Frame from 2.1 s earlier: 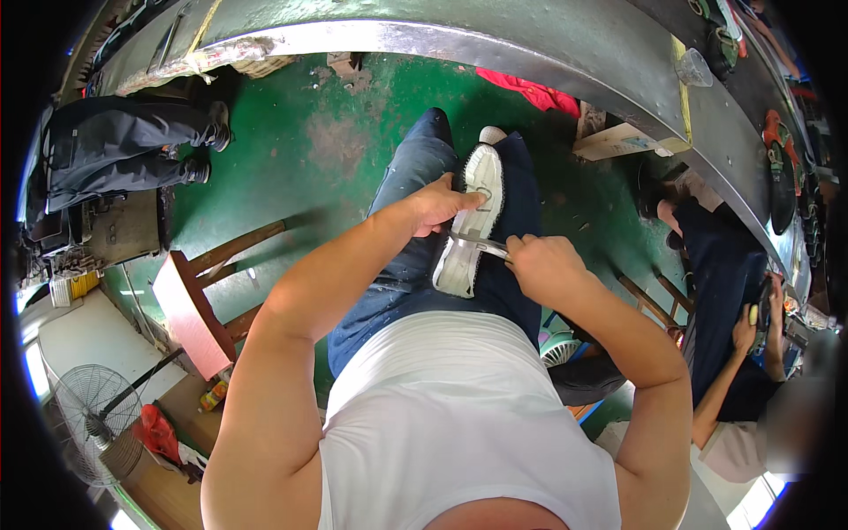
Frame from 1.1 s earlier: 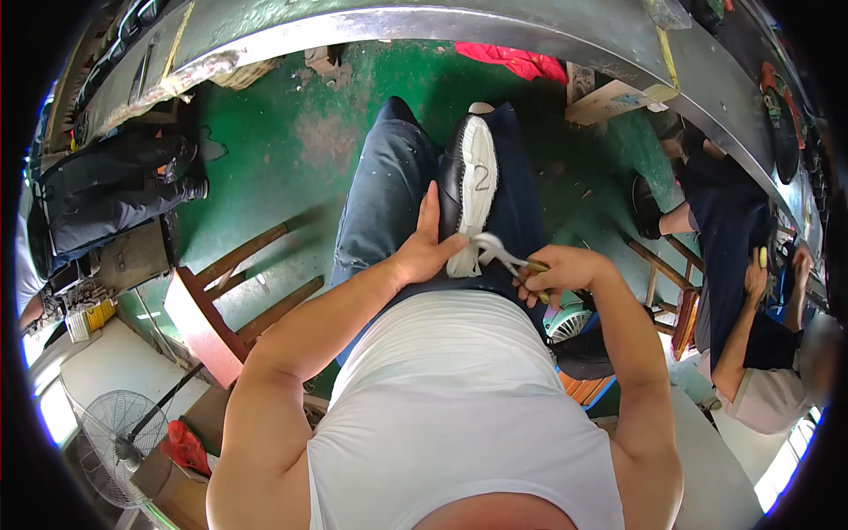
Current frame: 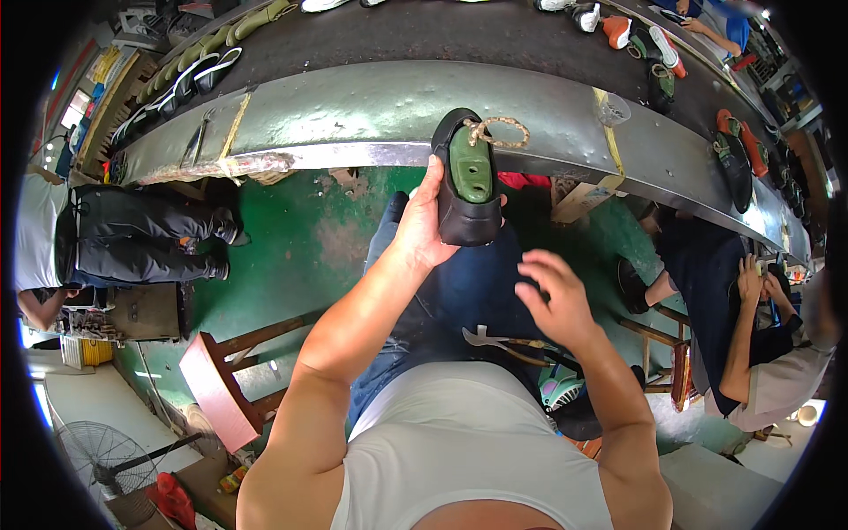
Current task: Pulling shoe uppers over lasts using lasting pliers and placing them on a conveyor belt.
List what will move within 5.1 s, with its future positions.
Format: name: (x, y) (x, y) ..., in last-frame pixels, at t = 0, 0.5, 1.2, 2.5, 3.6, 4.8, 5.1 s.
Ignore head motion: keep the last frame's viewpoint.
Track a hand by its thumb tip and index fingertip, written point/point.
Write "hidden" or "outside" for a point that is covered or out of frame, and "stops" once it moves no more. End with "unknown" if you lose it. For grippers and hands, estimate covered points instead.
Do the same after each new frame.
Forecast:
metal lasting pliers: (504, 344) (504, 344) (504, 344) (505, 340) (583, 346) (536, 313) (535, 293)
black shoe on green last: (468, 176) (495, 115) (545, 40) (570, 52) stops
black shoe on olive last, white insole: hidden outside outside outside outside (449, 302) (446, 313)
left hand: (431, 156)/(482, 163) (473, 128)/(502, 144) (465, 4)/outside (342, 258)/(315, 231) (342, 381)/(351, 399) (417, 336)/(405, 286) (484, 287)/(463, 255)
right hand: (518, 291)/(523, 269) (519, 131)/(530, 90) (545, 73)/(545, 46) (509, 341)/(514, 318) (560, 397)/(569, 382) (522, 322)/(523, 313) (521, 320)/(519, 303)

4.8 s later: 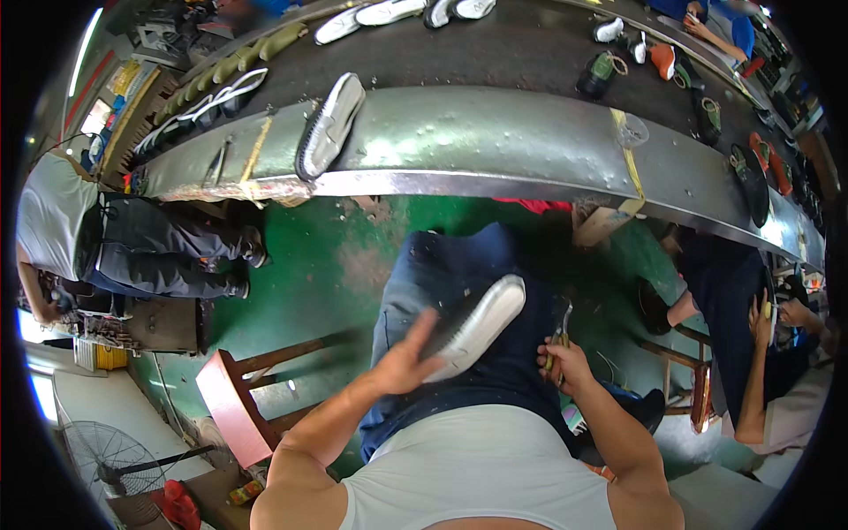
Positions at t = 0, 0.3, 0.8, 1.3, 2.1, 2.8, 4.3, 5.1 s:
metal lasting pliers: (560, 338) (556, 320) (496, 333) (472, 327) (462, 314) (467, 279) (490, 357) (520, 329)
black shoe on olive last, white insole: (474, 327) (469, 338) (460, 331) (446, 334) (443, 327) (448, 323) (486, 326) (495, 325)
left hand: (442, 362)/(431, 312) (510, 313)/(489, 281) (462, 304)/(457, 262) (447, 307)/(447, 274) (434, 288)/(434, 264) (443, 288)/(441, 260) (451, 320)/(462, 318) (483, 342)/(494, 314)
right hand: (547, 348)/(549, 339) (546, 346)/(544, 329) (507, 370)/(497, 352) (496, 351)/(485, 355) (480, 331)/(483, 314) (472, 317)/(492, 302) (513, 373)/(517, 359) (540, 347)/(542, 334)

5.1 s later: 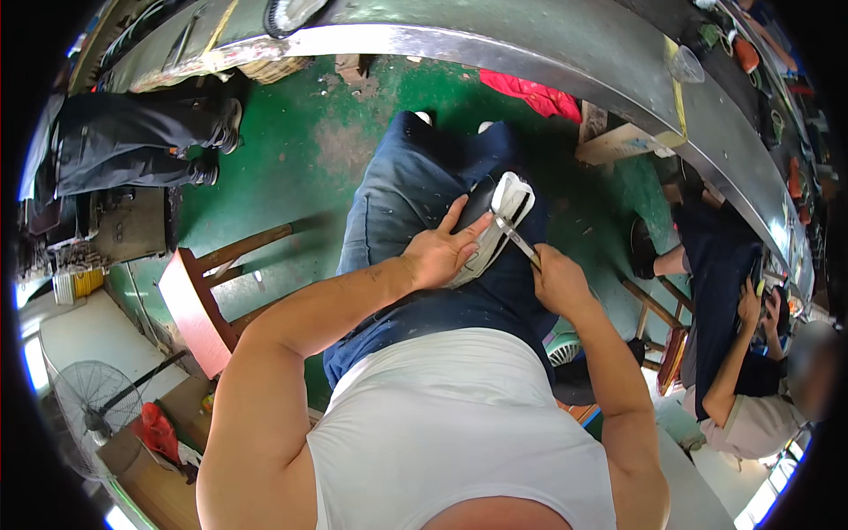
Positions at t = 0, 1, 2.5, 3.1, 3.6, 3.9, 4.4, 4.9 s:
metal lasting pliers: (518, 240) (519, 216) (518, 131) (549, 259) (533, 238) (514, 231) (512, 246) (536, 212)
left hand: (470, 246)/(487, 216) (439, 263)/(450, 204) (418, 267)/(452, 222) (478, 237)/(481, 210) (491, 230)/(476, 232) (465, 195)/(486, 209) (485, 201)/(486, 196) (496, 206)/(490, 202)
right hand: (533, 264)/(537, 249) (568, 240)/(561, 204) (529, 160)/(544, 149) (540, 290)/(540, 287) (543, 266)/(549, 276) (524, 251)/(536, 254) (512, 267)/(502, 276) (538, 242)/(544, 251)

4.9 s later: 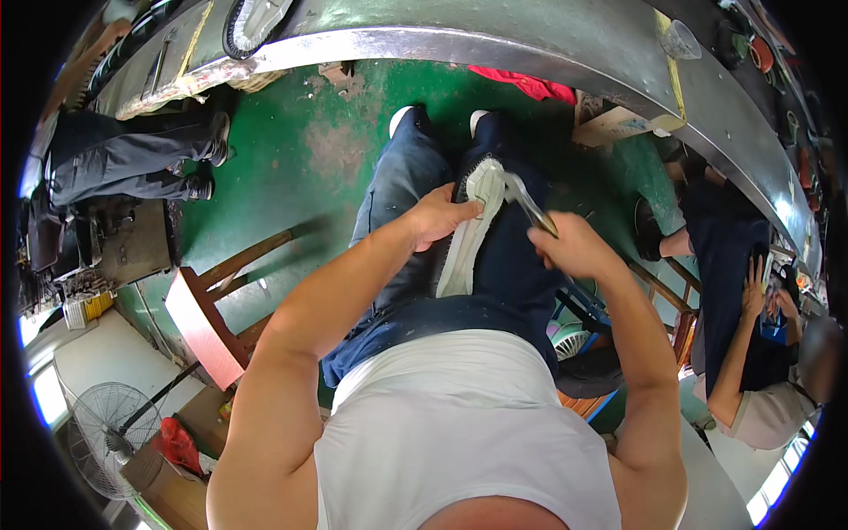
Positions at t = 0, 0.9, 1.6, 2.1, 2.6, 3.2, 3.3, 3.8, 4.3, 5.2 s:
metal lasting pliers: (530, 207) (519, 276) (531, 245) (538, 235) (531, 233) (441, 219) (469, 160) (498, 236) (488, 214) (511, 200)
black shoe on olive last, white insole: (469, 227) (478, 230) outside outside outside hidden hidden hidden hidden hidden
black shoe on olive last, white insole: (257, 24) (257, 24) (257, 24) (257, 24) (344, 120) (443, 253) (445, 250) (451, 242) (450, 237) (462, 222)
left hand: (488, 203)/(483, 197) (468, 254)/(446, 205) (457, 11)/outside outside (345, 67)/(354, 34) (460, 213)/(466, 166) (460, 204)/(467, 163) (452, 183)/(458, 149) (457, 183)/(464, 151) (443, 225)/(460, 191)
right hand: (533, 239)/(540, 247) (534, 301)/(535, 295) (532, 261)/(523, 269) (543, 247)/(526, 257) (521, 259)/(522, 256) (485, 216)/(482, 186) (489, 196)/(492, 170) (495, 268)/(488, 261) (486, 237)/(494, 227) (485, 233)/(514, 220)

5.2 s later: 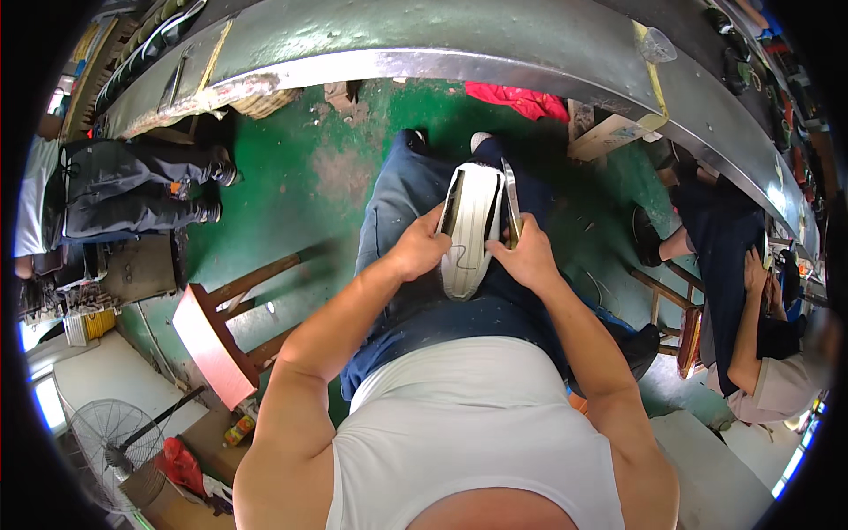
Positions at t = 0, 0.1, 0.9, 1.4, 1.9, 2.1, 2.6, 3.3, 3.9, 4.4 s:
metal lasting pliers: (513, 209) (526, 207) (481, 256) (500, 218) (495, 193) (514, 206) (562, 229) (520, 235) (499, 235) (544, 226)
black shoe on olive last, white insole: (470, 229) (475, 232) (475, 224) (478, 219) (475, 218) (473, 218) (470, 183) (493, 225) (482, 222) (485, 225)
left hand: (452, 235)/(466, 203) (453, 247)/(469, 209) (436, 211)/(451, 213) (459, 224)/(453, 196) (470, 230)/(475, 197) (459, 259)/(441, 216) (483, 164)/(460, 125) (478, 234)/(470, 220) (476, 199)/(479, 193) (497, 205)/(481, 195)
right hand: (491, 241)/(517, 228) (503, 242)/(522, 233) (496, 281)/(503, 266) (515, 243)/(519, 224) (506, 205)/(519, 204) (520, 229)/(528, 225) (554, 252)/(556, 240) (531, 257)/(527, 253) (498, 257)/(504, 264) (543, 238)/(536, 246)

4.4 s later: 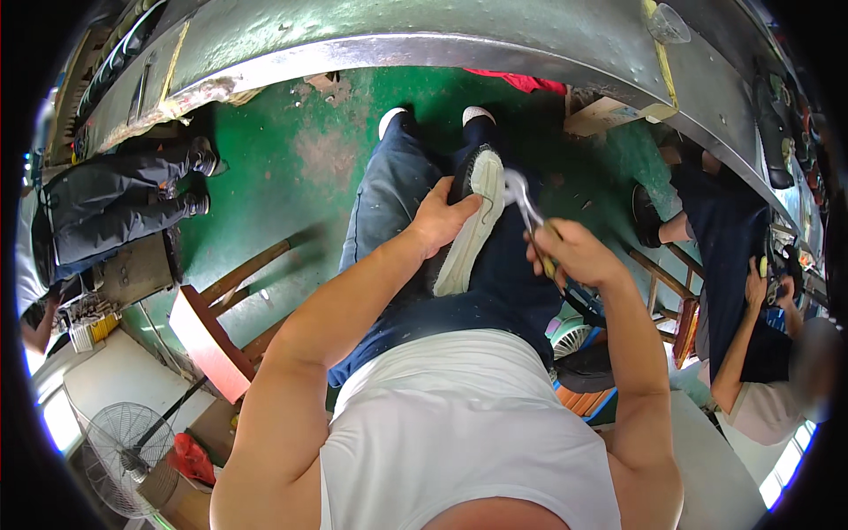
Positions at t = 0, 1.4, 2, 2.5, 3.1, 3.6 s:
metal lasting pliers: (533, 223) (518, 263) (554, 135) outside outside outside
black shoe on olive last, white insole: (468, 220) (476, 223) (393, 178) outside outside outside
left hand: (481, 199)/(465, 184) (470, 249)/(439, 201) (364, 205)/(360, 162) outside outside outside
right hand: (530, 238)/(524, 244) (527, 291)/(532, 287) (557, 174)/(572, 153) outside outside outside

